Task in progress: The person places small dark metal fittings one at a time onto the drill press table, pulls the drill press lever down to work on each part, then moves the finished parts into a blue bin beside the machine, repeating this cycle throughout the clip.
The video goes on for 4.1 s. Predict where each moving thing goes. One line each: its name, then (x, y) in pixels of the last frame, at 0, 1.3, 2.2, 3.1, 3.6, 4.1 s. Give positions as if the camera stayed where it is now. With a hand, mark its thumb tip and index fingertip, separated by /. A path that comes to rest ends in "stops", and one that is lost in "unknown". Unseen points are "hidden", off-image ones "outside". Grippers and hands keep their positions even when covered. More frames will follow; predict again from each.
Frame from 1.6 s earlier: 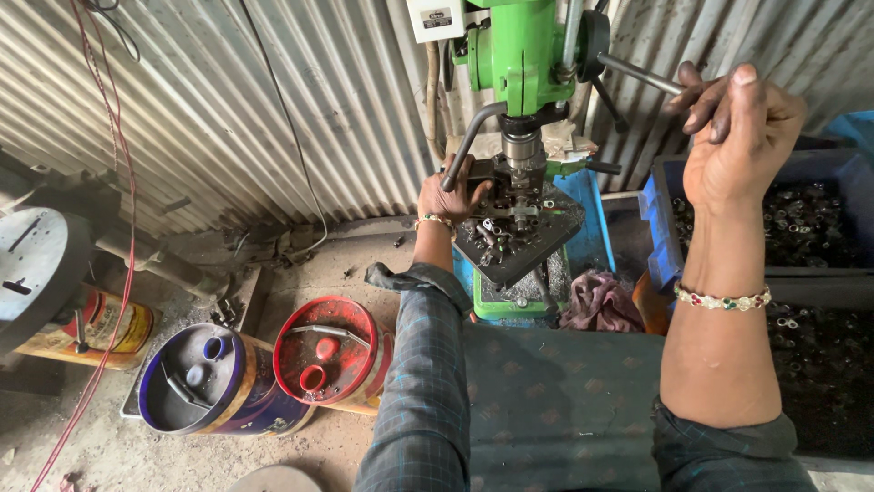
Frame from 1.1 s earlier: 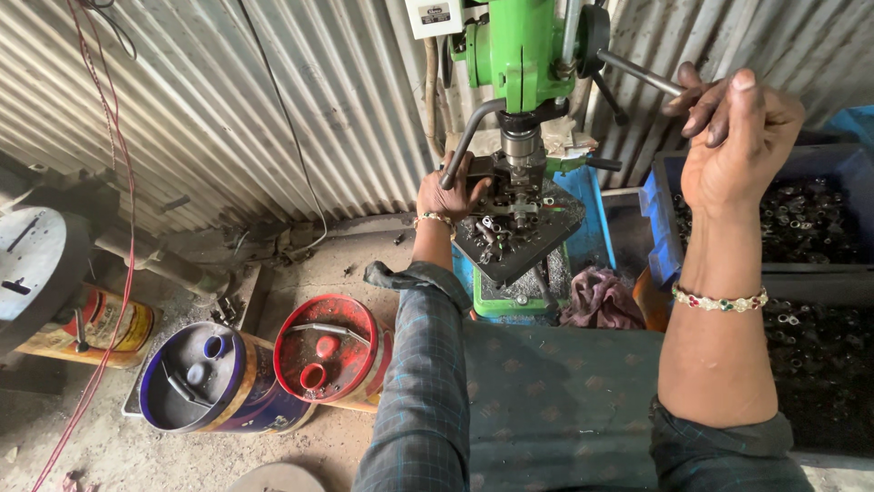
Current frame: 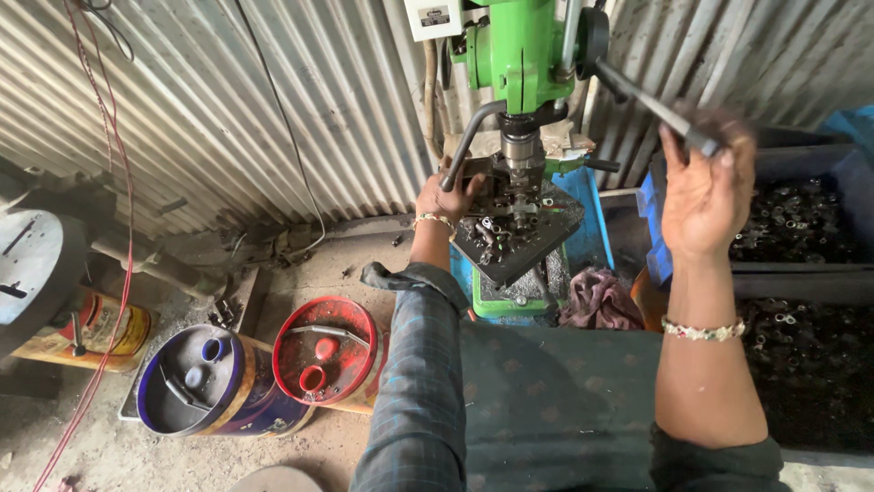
drill press feed lever: (653, 105) (613, 124) (613, 124) (613, 124) (653, 46) (654, 65)
small dark metal fitting: hidden (539, 241) (520, 209) stops
left hand: (483, 174)/(458, 145) (473, 189)/(431, 186) (478, 189)/(449, 199) (493, 185)/(466, 154) (494, 183)/(469, 153) (487, 184)/(465, 148)
right hand: (722, 154)/(720, 141) (536, 246)/(536, 229) (526, 193)/(529, 190) (729, 139)/(754, 134) (807, 49)/(750, 46) (765, 66)/(716, 95)

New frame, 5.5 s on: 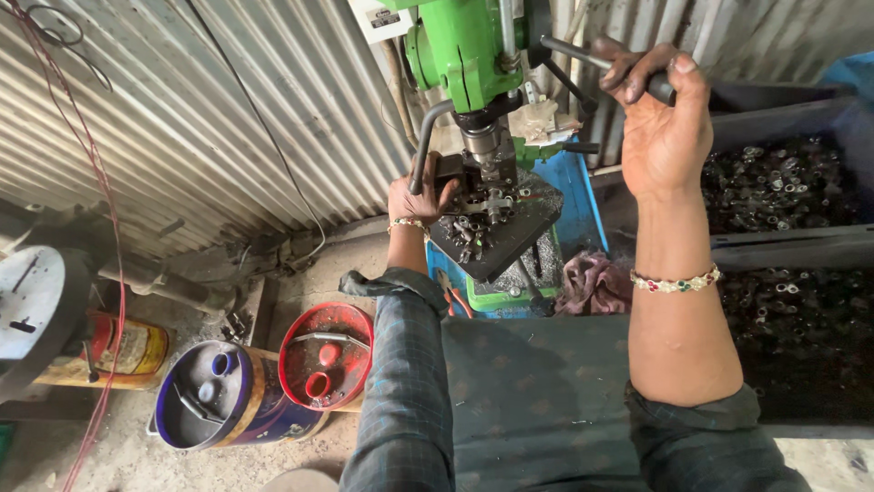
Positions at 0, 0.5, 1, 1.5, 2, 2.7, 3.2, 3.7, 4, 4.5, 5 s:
drill press feed lever: (594, 59) (598, 59) (599, 61) (600, 64) (603, 75) (578, 108) stops
small dark metal fitting: (497, 197) (497, 197) (497, 197) (497, 197) (497, 197) (522, 185) (625, 178) hidden hidden hidden hidden
left hand: (458, 181)/(437, 154) (462, 178)/(438, 150) (462, 178)/(437, 150) (462, 178)/(438, 150) (462, 174)/(442, 147) (461, 189)/(423, 181) (469, 177)/(414, 180) (462, 180)/(424, 190) (462, 182)/(432, 197) (463, 182)/(431, 189) (464, 180)/(430, 186)
right hand: (685, 63)/(642, 95) (700, 60)/(654, 95) (702, 71)/(655, 108) (699, 78)/(655, 114) (692, 94)/(654, 120) (515, 189)/(517, 170) (612, 170)/(617, 163) (510, 230)/(515, 222) (488, 246)/(502, 231) (524, 243)/(534, 235) (535, 231)/(541, 223)

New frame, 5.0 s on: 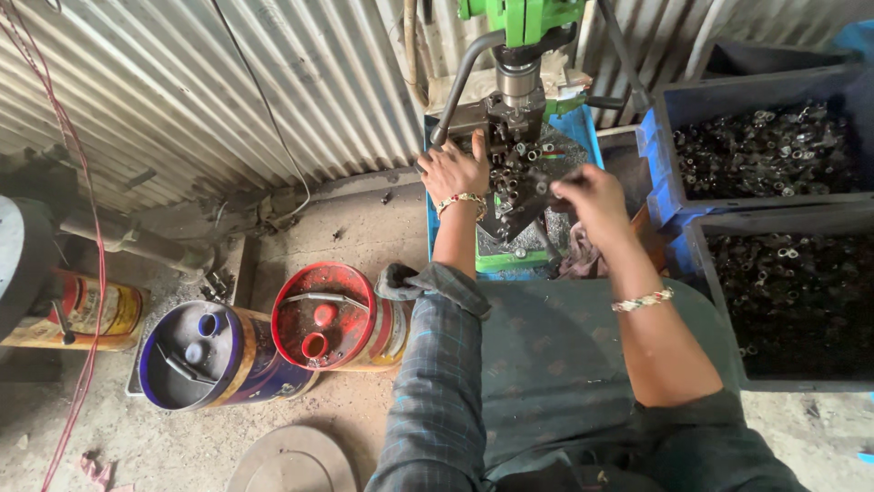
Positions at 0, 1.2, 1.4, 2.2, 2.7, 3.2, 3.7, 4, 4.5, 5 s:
drill press feed lever: (623, 55) (623, 55) (623, 55) (623, 55) (623, 55) (623, 55) (618, 43) outside outside outside
small dark metal fitting: (563, 182) (531, 148) (517, 145) stops
left hand: (478, 132)/(439, 138) (484, 131)/(448, 145) (483, 131)/(448, 144) (481, 130)/(448, 144) (480, 129)/(445, 145) (486, 121)/(449, 91) (488, 124)/(458, 99) (485, 124)/(458, 102) stops
right hand: (553, 188)/(558, 181) (516, 154)/(526, 141) (499, 150)/(527, 142) (512, 154)/(524, 131) (512, 137)/(540, 112) (764, 50)/(780, 43) outside outside outside outside

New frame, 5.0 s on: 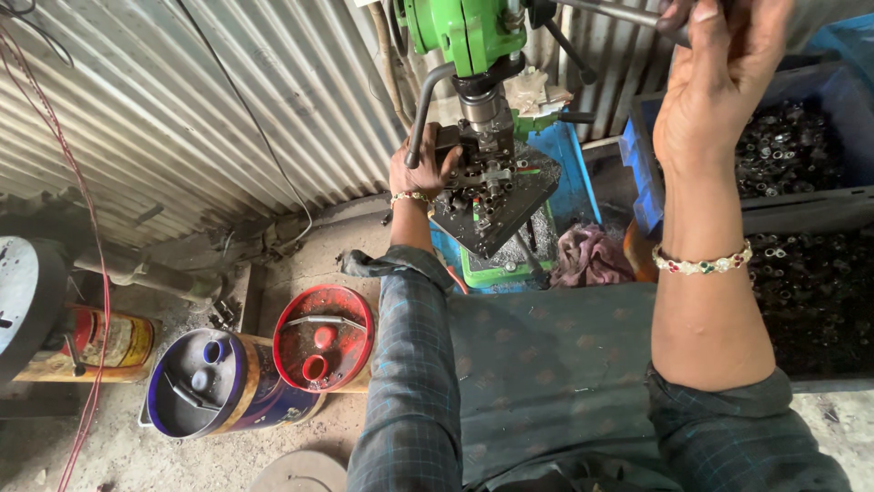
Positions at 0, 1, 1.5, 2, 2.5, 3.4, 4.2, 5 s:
drill press feed lever: (621, 12) (627, 20) (627, 20) (620, 39) (584, 65) stops
small dark metal fitting: (496, 167) (496, 167) (496, 167) (496, 167) (548, 149) hidden hidden hidden
small dark metal fitting: hidden hidden hidden hidden hidden hidden (512, 174) (495, 157)
left hand: (460, 148)/(435, 131) (462, 146)/(436, 129) (466, 144)/(439, 126) (467, 138)/(441, 116) (445, 154)/(402, 145) (455, 152)/(423, 170) (456, 155)/(428, 172) (457, 151)/(410, 149)
right hand: (702, 4)/outside (701, 17)/outside (708, 21)/outside (699, 55)/(724, 24) (546, 152)/(552, 132) (593, 174)/(595, 159) (510, 179)/(511, 158) (501, 140)/(503, 131)

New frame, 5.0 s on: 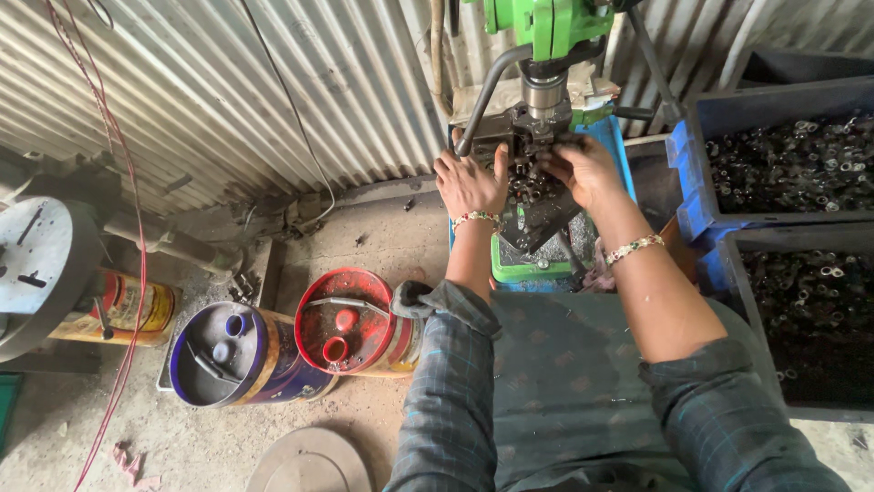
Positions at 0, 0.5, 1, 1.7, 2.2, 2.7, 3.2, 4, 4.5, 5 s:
drill press feed lever: (653, 63) (653, 63) (672, 41) outside outside (702, 7) (703, 12) (689, 41) (649, 63) (649, 63)
small dark metal fitting: (544, 154) (544, 161) (544, 161) (544, 161) (544, 161) (544, 161) (544, 161) (544, 161) (579, 152) hidden
left hand: (502, 145)/(452, 138) (502, 135)/(481, 108) (504, 137)/(477, 106) (499, 141)/(475, 109) (497, 140)/(472, 111) (499, 139)/(474, 111) (500, 139)/(475, 108) (495, 133)/(472, 103) (472, 153)/(422, 139) (484, 142)/(435, 135)
right hand: (550, 137)/(552, 126) (832, 92)/(846, 97) unknown

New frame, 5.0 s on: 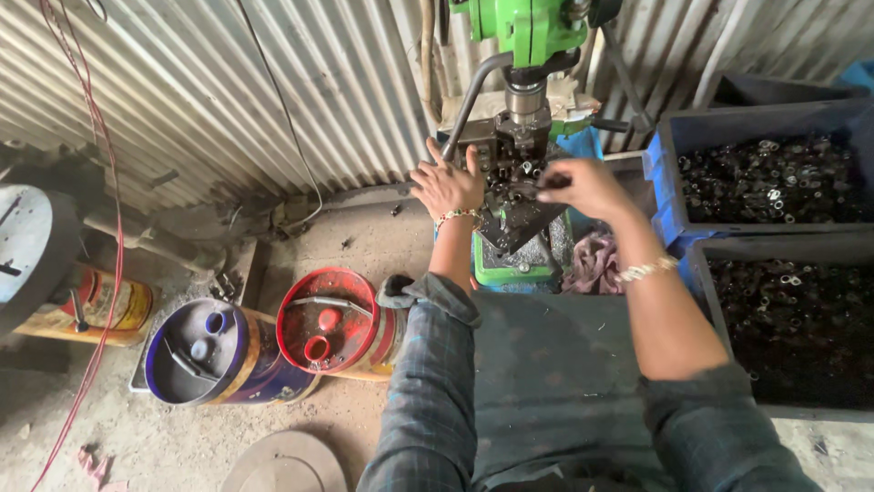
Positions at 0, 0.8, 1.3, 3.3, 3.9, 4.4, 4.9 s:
drill press feed lever: (624, 77) (624, 77) (624, 77) hidden (719, 54) (726, 55) (734, 57)
small dark metal fitting: hidden (509, 229) (535, 167) (524, 171) stops
left hand: (471, 147)/(423, 139) (469, 146)/(423, 145) (481, 151)/(434, 128) (488, 148)/(467, 122) stops
right hand: (542, 196)/(547, 182) (514, 243)/(508, 223) (535, 180)/(544, 153) (792, 40)/(779, 38) (769, 58)/(768, 33) (763, 67)/(761, 41) (772, 67)/(748, 56)

